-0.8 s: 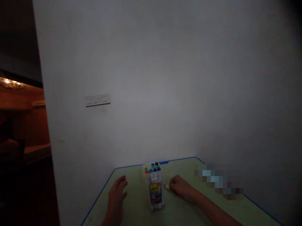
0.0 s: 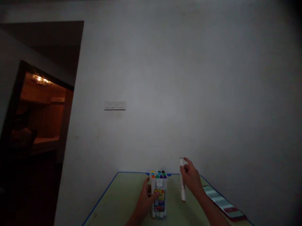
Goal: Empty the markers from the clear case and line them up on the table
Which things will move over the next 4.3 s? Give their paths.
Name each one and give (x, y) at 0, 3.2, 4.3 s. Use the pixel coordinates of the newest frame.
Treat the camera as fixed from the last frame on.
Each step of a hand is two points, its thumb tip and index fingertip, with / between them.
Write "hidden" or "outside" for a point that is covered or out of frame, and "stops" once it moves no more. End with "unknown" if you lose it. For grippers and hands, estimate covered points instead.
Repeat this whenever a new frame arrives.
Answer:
right hand: (181, 165)/(182, 158) (157, 171)/(159, 175) (169, 168)/(163, 164)

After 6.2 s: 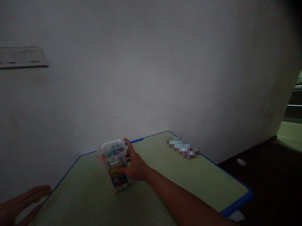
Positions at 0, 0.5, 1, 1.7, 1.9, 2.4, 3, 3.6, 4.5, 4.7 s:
right hand: (116, 175)/(126, 139) (116, 176)/(126, 141) (115, 176)/(126, 141) (111, 173)/(122, 140) (112, 148)/(114, 138) (110, 162)/(115, 145) (111, 163)/(114, 147) (112, 169)/(114, 146) (116, 163)/(115, 148) (115, 163)/(115, 148)

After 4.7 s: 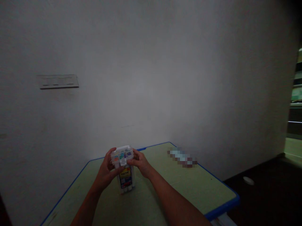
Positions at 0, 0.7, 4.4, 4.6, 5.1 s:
left hand: (124, 166)/(116, 150) (124, 169)/(115, 151) (99, 145)/(96, 136) (121, 161)/(117, 148) (122, 165)/(116, 154)

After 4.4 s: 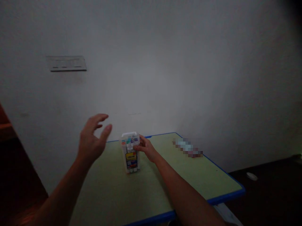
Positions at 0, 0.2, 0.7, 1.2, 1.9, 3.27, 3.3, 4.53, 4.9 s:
clear plastic marker case: (131, 154) (130, 153) (130, 155) (129, 156) (125, 159) (128, 155) (128, 155) (128, 160) (115, 155)
bunch of white markers with colored caps: (131, 155) (130, 155) (130, 157) (129, 157) (125, 160) (128, 157) (128, 157) (129, 158) (120, 153)
left hand: (108, 128)/(105, 119) (128, 145)/(124, 133) (129, 148)/(124, 138) (129, 143)/(122, 137) (129, 150)/(125, 142) (131, 151)/(126, 145) (132, 151)/(126, 144) (131, 163)/(130, 149) (120, 161)/(121, 150)
right hand: (133, 149)/(133, 137) (132, 150)/(136, 133) (129, 148)/(133, 136) (128, 149)/(132, 136) (130, 149)/(125, 142) (127, 151)/(130, 133) (126, 151)/(129, 133) (136, 135)/(134, 137) (135, 140)/(128, 146)

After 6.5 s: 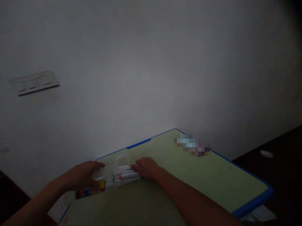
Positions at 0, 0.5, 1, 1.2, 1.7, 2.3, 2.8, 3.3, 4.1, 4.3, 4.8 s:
clear plastic marker case: (95, 185) (71, 205) (52, 220) (60, 217) (50, 217) (102, 155) (107, 154) stops
bunch of white markers with colored caps: (128, 173) (126, 183) (127, 187) (130, 187) (135, 182) (135, 178) (134, 178) (134, 182) (131, 178) (132, 179) (133, 170)
left hand: (96, 185)/(102, 165) (76, 205)/(86, 182) (63, 216)/(71, 194) (70, 215)/(77, 193) (59, 210)/(62, 193) (102, 154)/(98, 151) (108, 155)/(107, 149) (115, 192)/(113, 178) (134, 194)/(126, 173) (133, 193)/(127, 175) (125, 184)/(120, 174)
right hand: (132, 166)/(137, 167) (123, 191)/(126, 167) (119, 208)/(118, 178) (117, 206)/(115, 186) (124, 194)/(124, 179) (124, 193)/(123, 179) (124, 192)/(123, 178) (128, 163)/(130, 153) (133, 183)/(140, 165) (136, 185)/(140, 168) (144, 165)/(145, 158)

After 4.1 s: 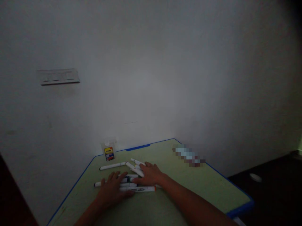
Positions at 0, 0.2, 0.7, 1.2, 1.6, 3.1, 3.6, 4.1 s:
bunch of white markers with colored caps: (131, 178) (131, 178) (133, 170) (136, 168) (132, 171) (142, 182) stops
left hand: (132, 192)/(126, 173) (132, 191)/(127, 174) (125, 182)/(120, 172) (129, 179)/(128, 170) (122, 171)/(117, 162) (141, 179)/(137, 165) (141, 173)/(137, 161) (140, 178)/(138, 168)
right hand: (133, 182)/(139, 166) (136, 184)/(140, 169) (144, 167)/(145, 161) (138, 167)/(144, 157) (145, 168)/(146, 159) (140, 168)/(146, 163) (140, 162)/(144, 160) (143, 166)/(148, 162)

